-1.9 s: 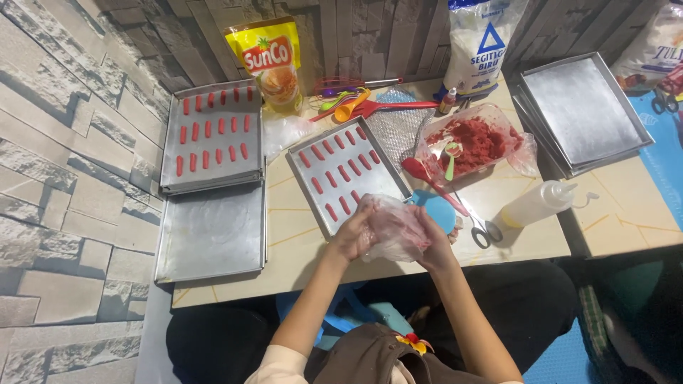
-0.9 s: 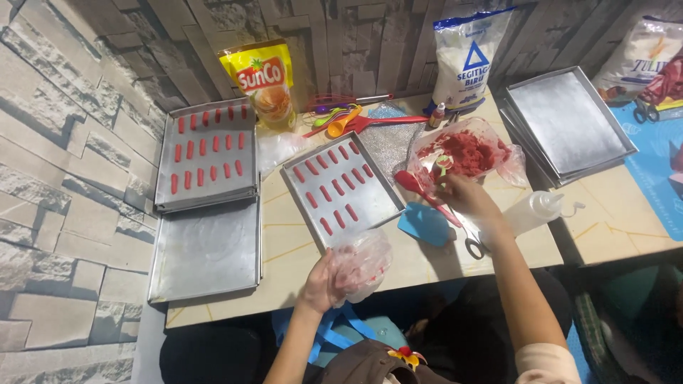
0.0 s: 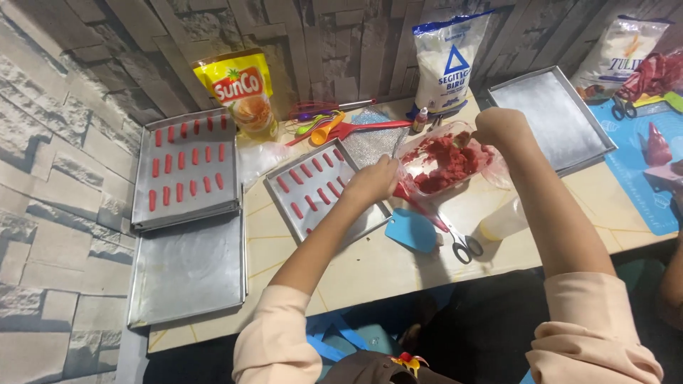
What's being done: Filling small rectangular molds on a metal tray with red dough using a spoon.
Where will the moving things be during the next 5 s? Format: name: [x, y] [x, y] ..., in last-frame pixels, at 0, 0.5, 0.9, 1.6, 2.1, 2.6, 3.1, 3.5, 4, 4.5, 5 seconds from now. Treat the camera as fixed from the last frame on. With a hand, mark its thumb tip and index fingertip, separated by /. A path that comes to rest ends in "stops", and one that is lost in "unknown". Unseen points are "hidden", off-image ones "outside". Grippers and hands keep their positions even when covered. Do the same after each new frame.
clear plastic piping bag: [393, 173] [401, 152] [408, 154] [411, 161] hidden hidden hidden [392, 159] [347, 193] [353, 224] [355, 231]
green measuring spoon: [461, 140] [459, 137] [454, 139] hidden hidden [448, 148] [443, 156] [448, 162] [409, 194] [381, 214] [383, 208]
left hand: [398, 179]/[395, 170] [411, 175]/[403, 157] [412, 182]/[409, 157] [414, 181]/[407, 153] [419, 157]/[410, 148] [412, 176]/[404, 155] [412, 176]/[410, 150] [409, 175]/[403, 133] [340, 178]/[345, 163] [337, 190]/[350, 184] [337, 199]/[349, 194]
right hand: [473, 138]/[480, 136] [459, 134]/[465, 126] [452, 132]/[451, 123] [452, 142]/[455, 136] [460, 160]/[460, 161] [463, 168]/[459, 168] [461, 175]/[455, 177] [462, 168]/[457, 173] [440, 211]/[424, 203] [405, 232]/[395, 216] [412, 233]/[392, 208]

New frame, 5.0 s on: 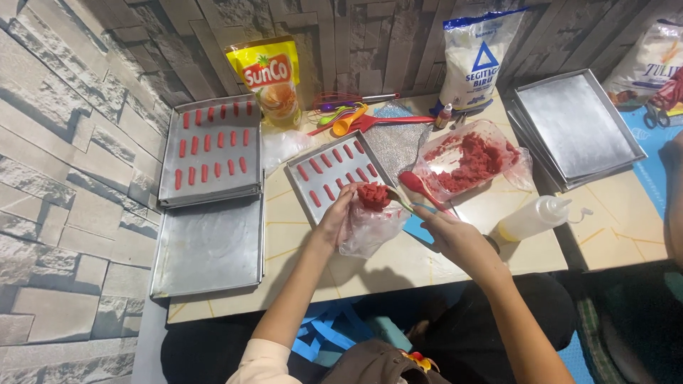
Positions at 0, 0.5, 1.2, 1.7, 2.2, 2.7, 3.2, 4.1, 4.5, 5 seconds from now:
clear plastic piping bag: [371, 224] [375, 228] [369, 232] [390, 192] [409, 198] [419, 202] [415, 200] [422, 187] stops
green measuring spoon: [402, 203] [398, 194] [474, 152] [490, 144] [493, 144] [488, 149] [485, 148] [485, 145] [482, 146] [479, 148]
left hand: [355, 191]/[368, 187] [350, 187]/[370, 185] [346, 196]/[364, 191] [365, 159]/[384, 152] [400, 163]/[418, 160] [416, 167]/[425, 162] [415, 164]/[419, 161] [426, 152]/[431, 154] [431, 154]/[434, 160] [432, 156]/[433, 161]
right hand: [429, 229]/[411, 203] [440, 229]/[416, 207] [505, 170]/[502, 161] [518, 146]/[513, 141] [520, 141]/[522, 139] [505, 139]/[514, 137] [490, 134]/[500, 129] [485, 142]/[491, 131] [484, 150]/[490, 147] [477, 156]/[480, 159]

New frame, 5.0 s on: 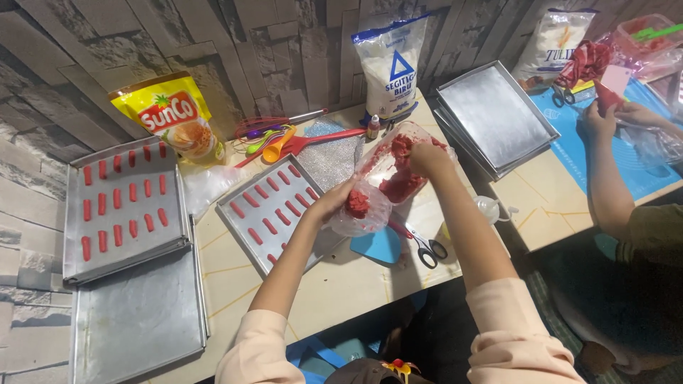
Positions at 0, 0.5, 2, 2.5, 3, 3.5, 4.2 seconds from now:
clear plastic piping bag: [361, 209] [358, 208] [357, 208] [356, 206] [356, 208] [327, 220] [319, 243]
green measuring spoon: [413, 151] [410, 152] [407, 149] [404, 154] [400, 158] [363, 207] [327, 222]
left hand: [361, 175]/[367, 177] [361, 172]/[365, 178] [356, 176]/[362, 175] [356, 175]/[360, 175] [352, 178]/[353, 167] [310, 182]/[325, 178] [290, 221]/[308, 214]
right hand: [411, 160]/[415, 161] [413, 161]/[413, 166] [406, 166]/[408, 168] [405, 164]/[407, 170] [407, 171]/[406, 171] [389, 225]/[376, 212] [370, 253]/[344, 230]

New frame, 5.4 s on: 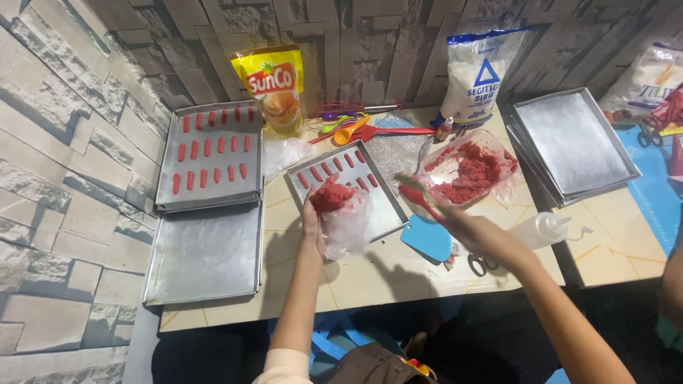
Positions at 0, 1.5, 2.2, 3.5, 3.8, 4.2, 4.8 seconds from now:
clear plastic piping bag: [341, 217] [374, 241] [360, 240] [366, 241] [366, 245] [379, 245] [387, 242]
green measuring spoon: [410, 183] [455, 190] stops
left hand: [322, 179]/[337, 177] [353, 207]/[367, 201] [350, 211]/[342, 190] [342, 211]/[348, 199] [340, 210]/[341, 197] [337, 237]/[344, 218] [347, 222]/[352, 216]
right hand: [445, 222]/[434, 203] [408, 218]/[400, 221] [396, 229]/[391, 223] [398, 257]/[414, 213] [387, 263]/[384, 256] [422, 223]/[420, 224] [429, 217]/[426, 219]

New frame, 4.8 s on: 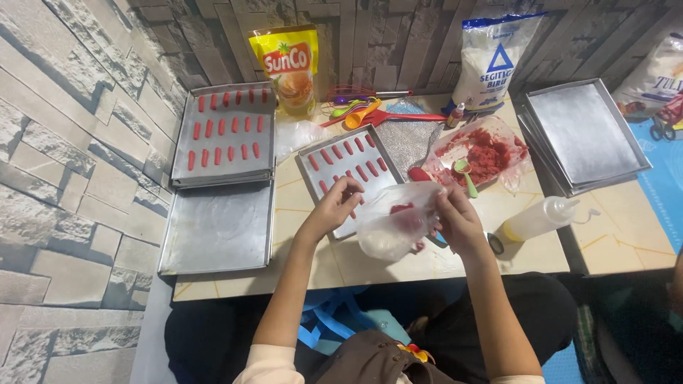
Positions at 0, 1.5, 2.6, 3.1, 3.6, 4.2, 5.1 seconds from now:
clear plastic piping bag: [397, 220] [382, 191] [380, 227] [409, 186] [501, 159] [402, 207] [384, 242]
left hand: [360, 197]/[365, 191] [345, 199]/[335, 167] [372, 226]/[379, 201] [382, 193]/[403, 187] [358, 194]/[373, 171] [385, 228]/[389, 216] [393, 239]/[395, 245]
right hand: [441, 196]/[437, 198] [430, 209]/[432, 199] [427, 202]/[425, 195] [435, 206]/[426, 188] [456, 203]/[448, 198] [449, 196]/[445, 192] [405, 233]/[399, 197]

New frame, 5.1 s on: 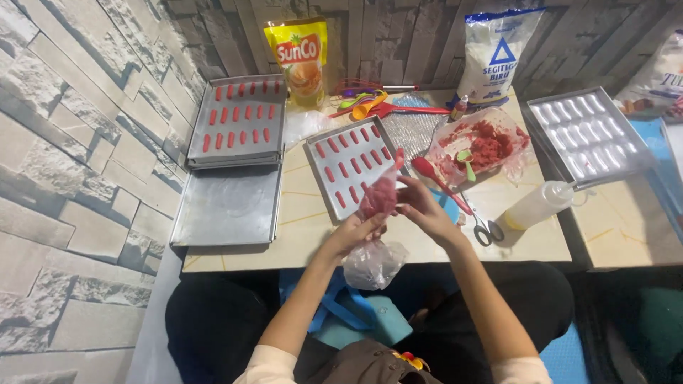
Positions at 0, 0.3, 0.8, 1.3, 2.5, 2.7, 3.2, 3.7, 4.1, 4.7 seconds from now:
clear plastic piping bag: [378, 219] [382, 233] [373, 221] [360, 226] [348, 229] stops
left hand: [387, 216]/[389, 222] [387, 234]/[395, 235] [384, 228]/[388, 229] [364, 233]/[373, 230] [355, 234]/[346, 239] [352, 236]/[344, 233] [353, 238]/[349, 234] [353, 239]/[346, 238] [354, 238]/[346, 243] [354, 244]/[345, 249]
right hand: [398, 209]/[393, 177] [371, 210]/[366, 190] [358, 191]/[360, 205] [349, 189]/[348, 207] [351, 187]/[338, 197] [350, 187]/[342, 197] [354, 187]/[343, 195] [353, 186]/[347, 201] [351, 189]/[350, 202] [344, 200]/[343, 218]

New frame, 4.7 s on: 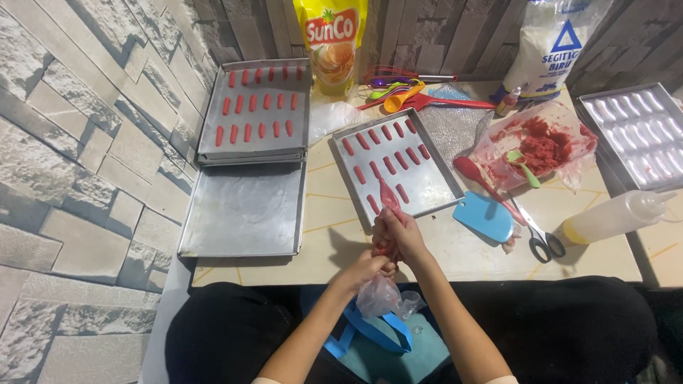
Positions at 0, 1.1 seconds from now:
left hand: [395, 262]/[385, 268] [390, 248]/[369, 258]
right hand: [383, 209]/[381, 230] [374, 208]/[367, 229]

